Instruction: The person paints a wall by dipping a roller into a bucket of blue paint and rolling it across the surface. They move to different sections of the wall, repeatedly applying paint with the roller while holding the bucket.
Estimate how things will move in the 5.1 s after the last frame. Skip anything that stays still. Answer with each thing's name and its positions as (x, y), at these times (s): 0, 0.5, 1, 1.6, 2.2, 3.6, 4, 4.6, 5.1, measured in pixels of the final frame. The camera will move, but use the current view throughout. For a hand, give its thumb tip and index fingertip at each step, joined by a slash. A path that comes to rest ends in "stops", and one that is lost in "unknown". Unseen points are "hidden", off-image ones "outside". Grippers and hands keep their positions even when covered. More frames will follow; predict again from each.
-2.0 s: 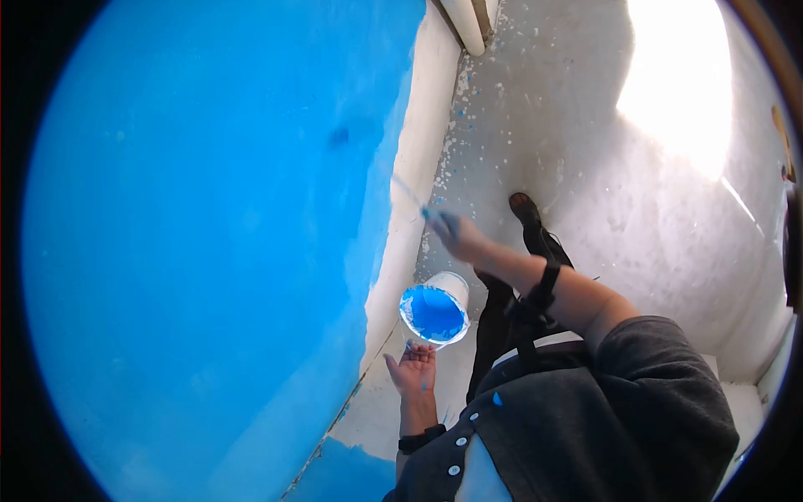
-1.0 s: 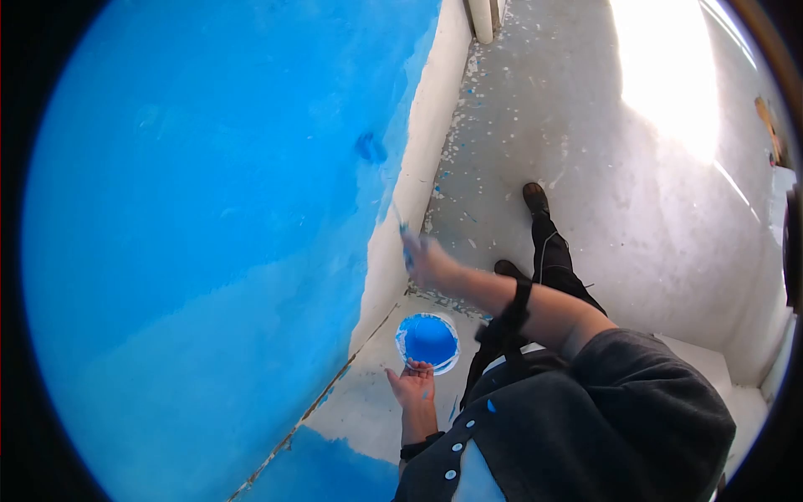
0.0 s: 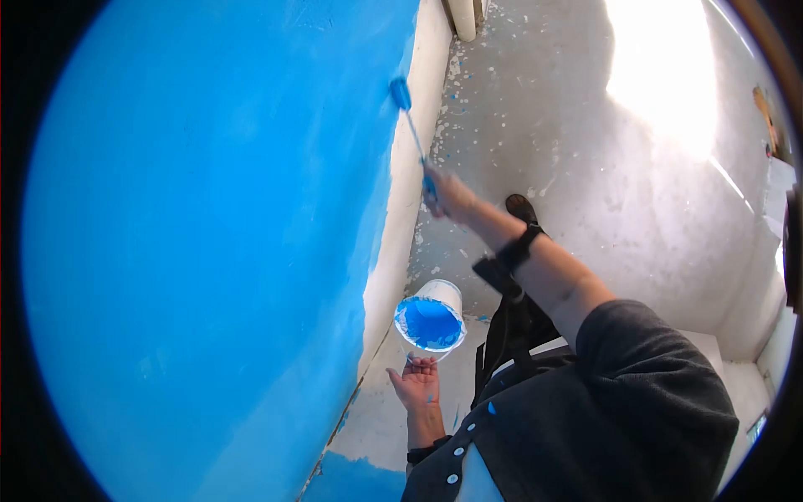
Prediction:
white bucket of blue paint: (430, 319) (431, 318) (432, 320) (424, 336) (436, 347) (406, 381) (387, 396) (394, 424) (387, 426)
small blue paint roller: (414, 136) (422, 87) (412, 101) (344, 235) (327, 233) (253, 215) (392, 316) (424, 377) (414, 406)
left hand: (385, 369)/(412, 358) (386, 368)/(412, 358) (390, 369)/(414, 359) (389, 372)/(413, 360) (407, 396)/(428, 381) (377, 390)/(396, 383) (359, 398)/(377, 387) (363, 424)/(380, 407) (319, 444)/(350, 423)
right hand: (428, 165)/(431, 194) (433, 116)/(434, 144) (423, 124)/(425, 151) (382, 259)/(393, 284) (365, 242)/(377, 273) (322, 235)/(344, 211) (470, 272)/(473, 229) (434, 360)/(436, 342) (517, 385)/(515, 339)

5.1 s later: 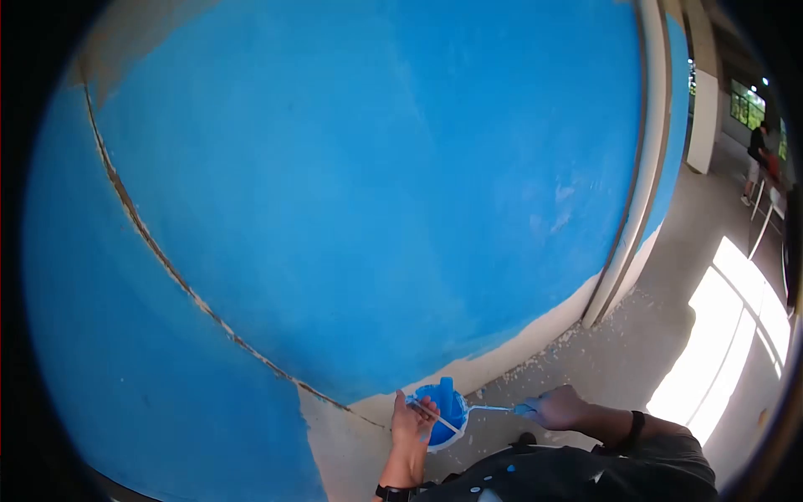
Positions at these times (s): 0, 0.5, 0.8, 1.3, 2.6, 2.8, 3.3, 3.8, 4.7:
white bucket of blue paint: (438, 417) (423, 401) (415, 422) (401, 434) (408, 440) (408, 441) (406, 439) (410, 441) (417, 438)
small blue paint roller: (483, 407) (382, 70) (414, 148) (361, 82) (435, 44) (408, 60) (454, 128) (263, 110) (459, 213)
left hand: (393, 394)/(423, 401) (379, 378)/(412, 383) (373, 393)/(403, 400) (364, 412)/(392, 417) (366, 420)/(391, 424) (369, 421)/(395, 426) (370, 421)/(394, 426) (377, 419)/(402, 425) (385, 422)/(407, 427)
right hand: (528, 415)/(533, 409) (467, 140)/(475, 143) (458, 225)/(464, 216) (426, 143)/(437, 139) (513, 79)/(517, 65) (495, 84)/(504, 72) (519, 172)/(531, 161) (353, 124)/(373, 104) (513, 256)/(520, 237)

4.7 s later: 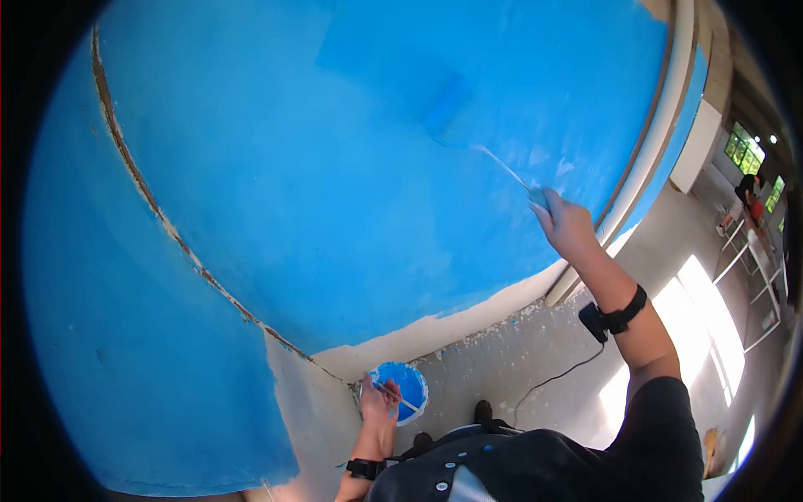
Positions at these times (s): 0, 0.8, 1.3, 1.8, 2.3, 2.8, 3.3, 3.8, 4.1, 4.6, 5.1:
white bucket of blue paint: (397, 393) (399, 393) (399, 394) (399, 396) (392, 397) (392, 399) (390, 403) (381, 406) (379, 407) (379, 409) (388, 410)
small blue paint roller: (489, 154) (504, 208) (390, 197) (420, 194) (482, 275) (446, 292) (432, 270) (409, 205) (426, 303) (405, 272) (349, 241)
left hand: (363, 374)/(385, 380) (369, 382)/(388, 385) (369, 382)/(390, 385) (371, 383)/(389, 387) (365, 391)/(385, 395) (367, 393)/(383, 398) (366, 395)/(383, 400) (357, 398)/(375, 403) (354, 401)/(372, 406) (356, 403)/(373, 408) (363, 403)/(382, 409)
right hand: (537, 206)/(545, 191) (536, 246)/(542, 230) (467, 231)/(469, 211) (478, 236)/(483, 218) (497, 309)/(502, 299) (457, 327)/(464, 323) (442, 316)/(450, 314) (427, 283)/(436, 282) (436, 342)/(447, 340) (417, 322)/(430, 318) (389, 301)/(404, 297)

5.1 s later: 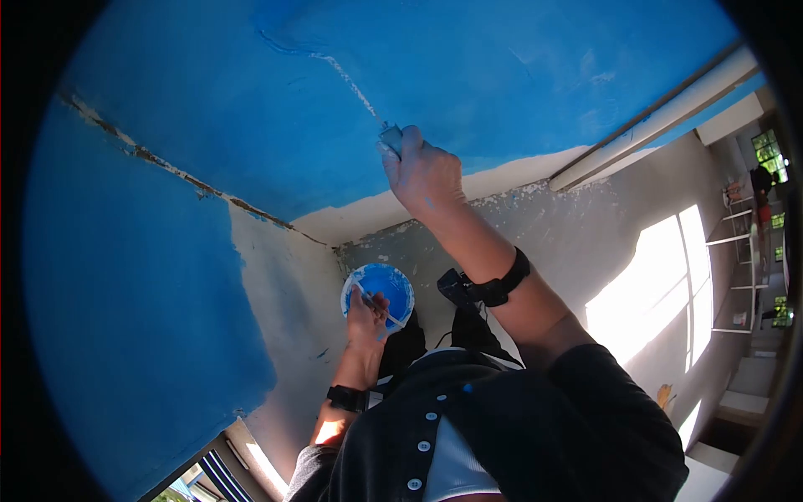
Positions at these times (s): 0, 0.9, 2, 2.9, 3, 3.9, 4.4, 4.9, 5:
white bucket of blue paint: (379, 297) (411, 288) (723, 260) (708, 203) (708, 205) (686, 188) (715, 210) (718, 230) (720, 231)
small blue paint roller: (341, 70) (532, 182) (725, 408) hidden hidden hidden hidden hidden hidden
left hand: (350, 288)/(372, 296) (373, 277)/(395, 286) (725, 230)/(726, 243) (711, 184)/(709, 187) (711, 186)/(709, 187) (692, 191)/(687, 194) (721, 220)/(721, 216) (723, 243)/(723, 239) (725, 245)/(725, 241)
right hand: (395, 158)/(417, 154) (542, 220)/(549, 223) (725, 402)/(726, 404) (788, 257)/(787, 254) unknown

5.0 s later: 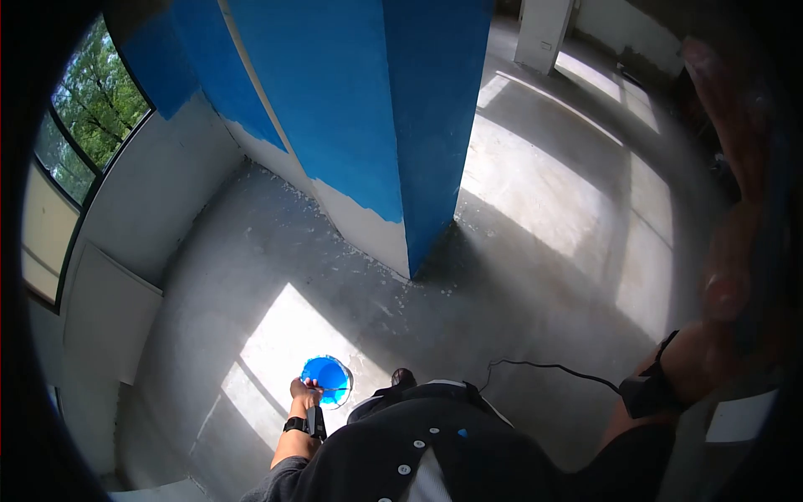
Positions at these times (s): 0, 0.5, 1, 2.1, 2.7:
white bucket of blue paint: (326, 382) (313, 386) (321, 393) (360, 364) (380, 342)
small blue paint roller: hidden (522, 252) (561, 225) (459, 134) (458, 136)
left hand: (298, 380)/(304, 381) (290, 386)/(294, 385) (290, 392)/(297, 392) (328, 366)/(333, 369) (361, 353)/(363, 353)

